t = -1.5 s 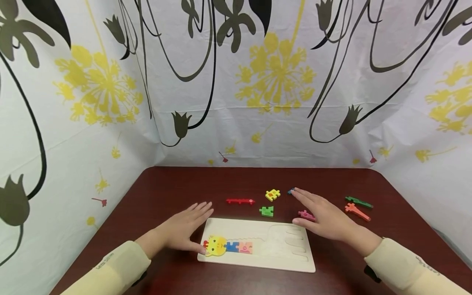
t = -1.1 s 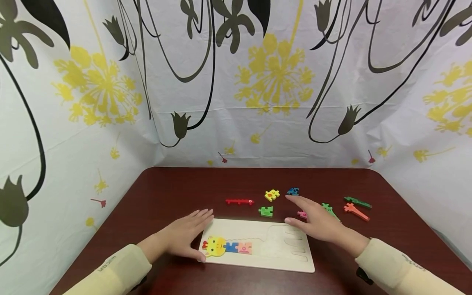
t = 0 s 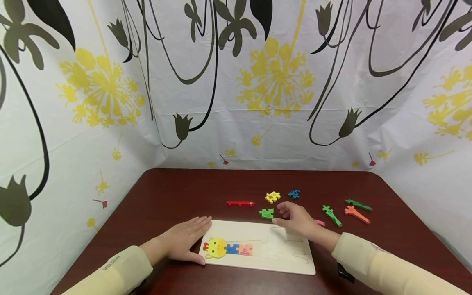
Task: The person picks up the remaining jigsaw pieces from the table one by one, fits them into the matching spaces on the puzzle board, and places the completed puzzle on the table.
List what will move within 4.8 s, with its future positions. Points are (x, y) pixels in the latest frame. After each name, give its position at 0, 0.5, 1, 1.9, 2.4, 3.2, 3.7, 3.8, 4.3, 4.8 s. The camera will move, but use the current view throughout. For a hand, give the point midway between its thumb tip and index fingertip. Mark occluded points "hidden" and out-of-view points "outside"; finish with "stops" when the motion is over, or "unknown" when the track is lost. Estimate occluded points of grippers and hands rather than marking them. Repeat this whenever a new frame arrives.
right hand: (279, 215) (277, 215) (277, 215) (275, 215) (276, 215) (277, 213) (278, 212) (278, 213) (277, 217) (276, 224)

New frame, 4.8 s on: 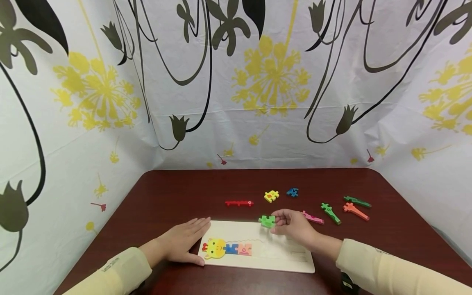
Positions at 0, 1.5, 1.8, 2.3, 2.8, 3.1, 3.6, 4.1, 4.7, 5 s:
green square jigsaw piece: (268, 221) (259, 245) stops
right hand: (274, 223) (266, 247) (266, 248) stops

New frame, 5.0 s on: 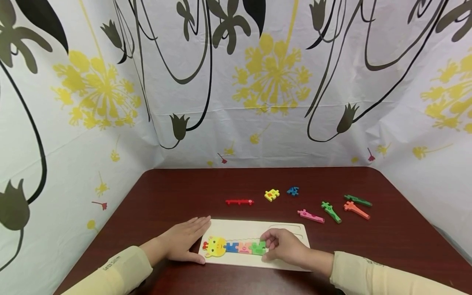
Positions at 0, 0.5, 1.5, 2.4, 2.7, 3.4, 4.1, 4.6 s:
right hand: (265, 251) (266, 246) (259, 216) (257, 198) (256, 201) stops

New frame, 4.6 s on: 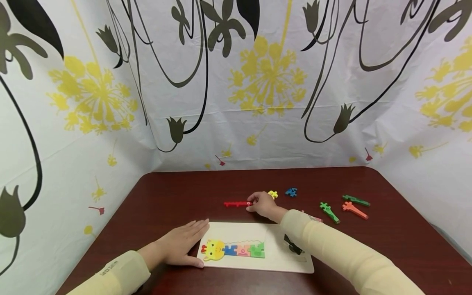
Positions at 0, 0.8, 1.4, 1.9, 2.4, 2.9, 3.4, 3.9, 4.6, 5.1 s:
long red jigsaw piece: (237, 204) (238, 204) (239, 202) (240, 202) (242, 202) (241, 205) (244, 209) (245, 216) (242, 226) (242, 233)
right hand: (251, 205) (252, 205) (253, 205) (254, 204) (257, 205) (257, 208) (260, 213) (260, 219) (257, 230) (257, 236)

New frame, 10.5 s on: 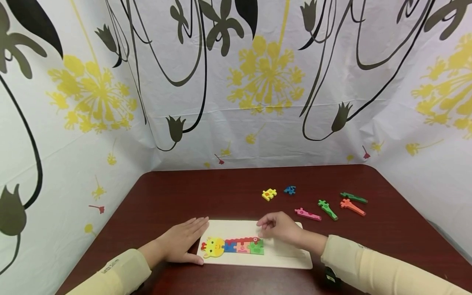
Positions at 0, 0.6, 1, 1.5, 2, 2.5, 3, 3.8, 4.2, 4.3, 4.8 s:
right hand: (262, 231) (267, 215) (273, 202) (278, 194) (279, 191) (279, 194) stops

